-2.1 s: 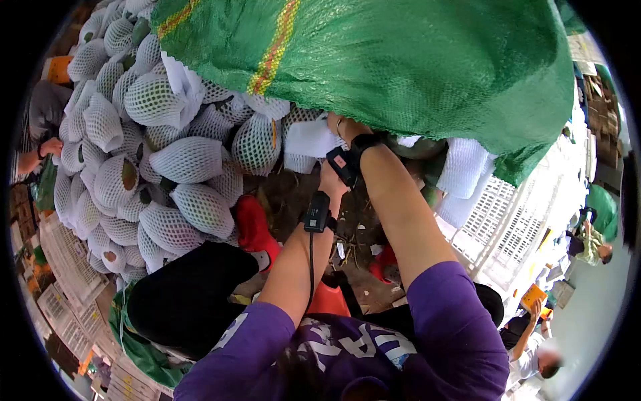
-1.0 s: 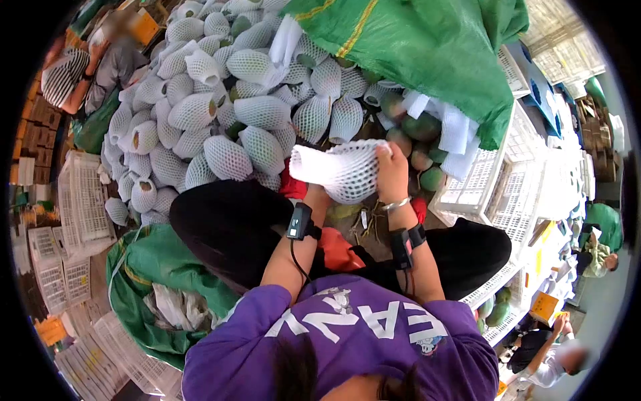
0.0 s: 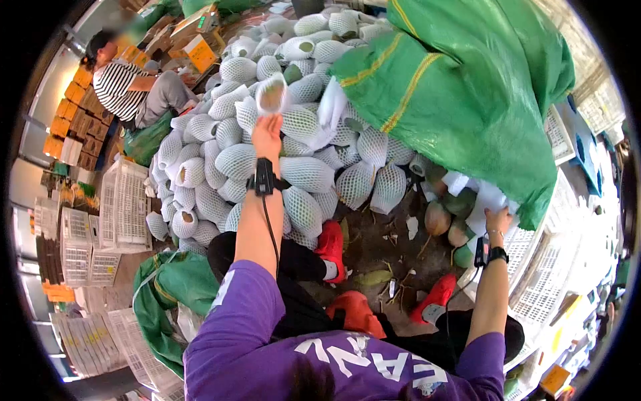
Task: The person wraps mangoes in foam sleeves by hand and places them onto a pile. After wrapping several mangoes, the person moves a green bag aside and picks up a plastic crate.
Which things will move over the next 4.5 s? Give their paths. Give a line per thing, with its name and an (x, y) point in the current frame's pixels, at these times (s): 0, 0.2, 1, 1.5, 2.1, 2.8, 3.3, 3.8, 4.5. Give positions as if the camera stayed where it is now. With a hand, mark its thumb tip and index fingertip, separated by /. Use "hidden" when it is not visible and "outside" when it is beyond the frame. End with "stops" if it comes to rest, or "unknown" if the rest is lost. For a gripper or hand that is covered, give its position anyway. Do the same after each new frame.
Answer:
green mango: hidden hidden (486, 228) (467, 231) (437, 235) (384, 248) (241, 118) hidden hidden
white foam sleeve: (489, 203) (490, 206) (425, 254) (478, 230) (423, 234) (381, 255) (241, 118) hidden hidden
white foam sleeve: hidden hidden hidden hidden hidden (459, 267) (461, 254) (434, 258) (426, 243)
left hand: (264, 116)/(270, 113) (333, 146)/(335, 145) (410, 273)/(410, 270) (466, 222)/(464, 227) (409, 217)/(424, 219) (354, 230)/(375, 223) (250, 129)/(243, 130) (379, 205)/(375, 203) (400, 247)/(400, 246)
right hand: (489, 208)/(510, 201) (490, 212)/(502, 203) (444, 247)/(441, 242) (503, 219)/(509, 212) (469, 234)/(468, 227) (406, 254)/(398, 251) (466, 256)/(487, 246) (447, 252)/(460, 237) (418, 250)/(416, 247)

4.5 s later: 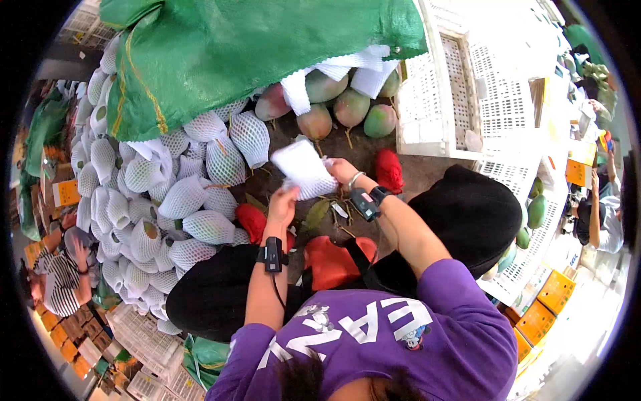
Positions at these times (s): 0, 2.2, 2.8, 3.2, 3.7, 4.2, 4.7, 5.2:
orange-green mango: (314, 121) (97, 283) hidden hidden hidden hidden hidden hidden
white foam sleeve: (303, 168) (94, 291) hidden hidden hidden hidden hidden hidden
pink-green mango: (272, 102) (272, 102) (272, 102) (272, 102) (272, 102) (272, 102) (277, 108) (246, 180)
white foam sleeve: hidden (305, 163) (288, 179) (292, 222) (284, 207) (276, 148) (284, 123) (253, 213)
left hand: (294, 186)/(294, 183) (111, 269)/(111, 264) (255, 185)/(244, 172) (286, 192)/(284, 179) (293, 179)/(283, 181) (281, 170)/(278, 168) (278, 130)/(279, 126) (252, 181)/(254, 171)
right hand: (321, 166)/(318, 164) (308, 173)/(309, 154) (281, 185)/(277, 151) (297, 202)/(295, 184) (290, 206)/(291, 208) (274, 119)/(272, 115) (301, 104)/(301, 101) (272, 200)/(254, 170)

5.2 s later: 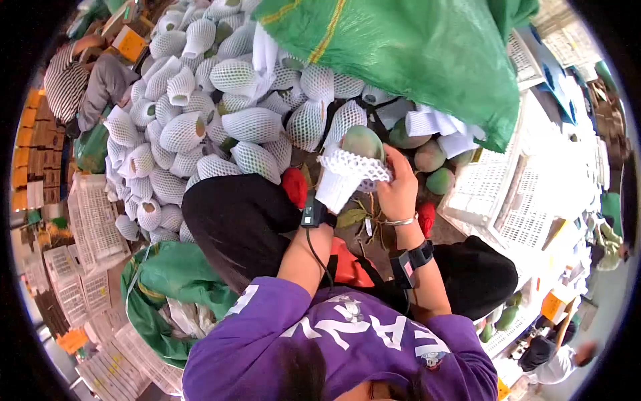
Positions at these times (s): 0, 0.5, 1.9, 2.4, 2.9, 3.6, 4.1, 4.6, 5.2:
green woven bag: (411, 55) (411, 55) (411, 55) (411, 55) (411, 24) (398, 34) (400, 24) stops
pink-green mango: (362, 148) (359, 195) (367, 183) (343, 192) (198, 50) hidden hidden hidden hidden
white foam sleeve: (348, 175) (354, 194) (371, 182) (347, 191) (197, 44) hidden hidden hidden hidden
bunch of white foam sleeves: (264, 52) (264, 52) (264, 52) (264, 52) (264, 52) (288, 46) (307, 60) (323, 148) (322, 185)
round green mango: hidden hidden hidden hidden hidden (373, 67) (368, 59) (368, 126) (395, 203)
left hand: (359, 153)/(362, 147) (312, 167)/(327, 162) (313, 173)/(338, 171) (311, 183)/(327, 172) (202, 70)/(206, 69) (301, 22)/outside (319, 42)/(294, 28) (324, 129)/(318, 123) (343, 162)/(333, 143)
right hand: (385, 175)/(390, 145) (397, 192)/(390, 185) (387, 187)/(394, 176) (360, 191)/(365, 178) (419, 106)/(416, 73) (452, 33)/(459, 19) (358, 69)/(377, 50) (370, 131)/(382, 112) (404, 184)/(407, 174)

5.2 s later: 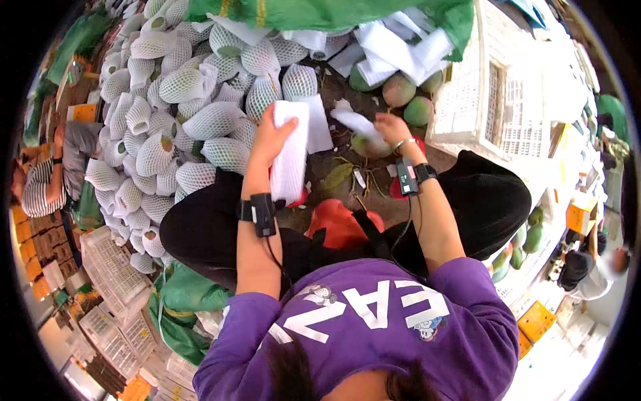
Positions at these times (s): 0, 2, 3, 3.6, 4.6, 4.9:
round green mango: (372, 144) (354, 136) (274, 145) (150, 64) hidden hidden
white foam sleeve: hidden (346, 138) (278, 148) (151, 64) hidden hidden
white foam sleeve: hidden hidden hidden (311, 116) (366, 180) (348, 147)
left hand: (295, 120)/(282, 107) (320, 149)/(326, 144) (269, 154)/(271, 142) (155, 85)/(150, 83) (337, 174)/(331, 159) (324, 146)/(292, 114)
right hand: (373, 123)/(374, 112) (378, 119)/(367, 112) (306, 133)/(314, 141) (316, 123)/(303, 99) (360, 174)/(361, 166) (351, 155)/(352, 122)

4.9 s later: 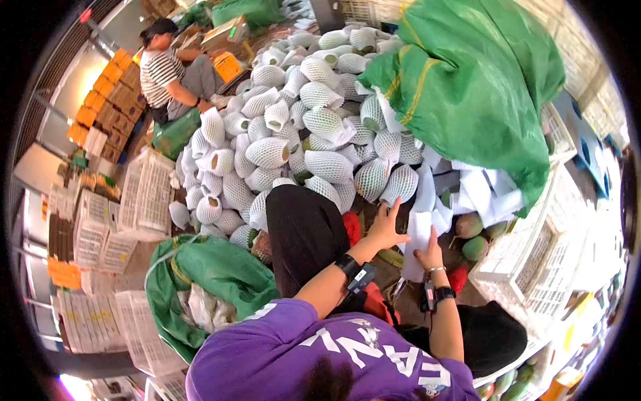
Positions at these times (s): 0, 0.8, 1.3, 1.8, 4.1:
green mango with pink blush: (475, 248) (475, 248) (484, 240) hidden (276, 80)
white foam sleeve: (417, 246) (426, 248) (456, 247) (437, 241) (276, 80)
left hand: (405, 233)/(398, 199) (416, 255)/(412, 258) (446, 257)/(448, 260) (441, 261)/(445, 265) (272, 92)/(277, 91)
right hand: (416, 252)/(429, 229) (441, 239)/(438, 241) (481, 236)/(482, 234) (452, 253)/(455, 254) (418, 248)/(425, 250)

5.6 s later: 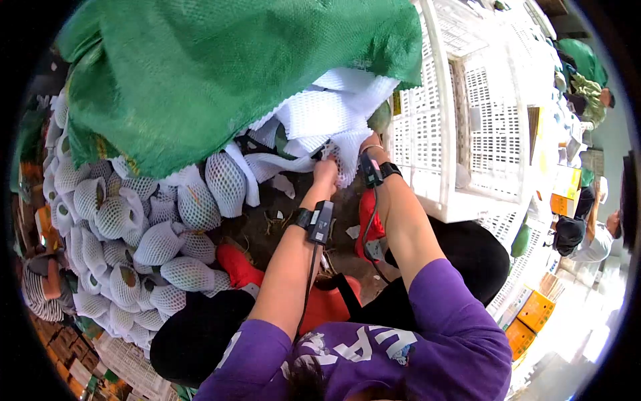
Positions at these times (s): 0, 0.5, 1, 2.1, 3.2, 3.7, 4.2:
red-green mango: hidden (305, 209) (261, 286) hidden hidden hidden hidden
white foam sleeve: (348, 152) (298, 211) (267, 264) hidden hidden hidden hidden
white foam sleeve: hidden hidden hidden (335, 206) (286, 222) (324, 141) (317, 201)
left hand: (331, 151)/(326, 157) (285, 213)/(298, 203) (239, 293)/(245, 279) (261, 262)/(266, 255) (286, 254)/(287, 241) (310, 159)/(314, 158) (295, 197)/(295, 197)
right hand: (351, 134)/(355, 129) (328, 188)/(325, 187) (272, 265)/(286, 260) (318, 203)/(320, 192) (315, 205)/(307, 203) (327, 104)/(328, 97) (323, 212)/(320, 208)

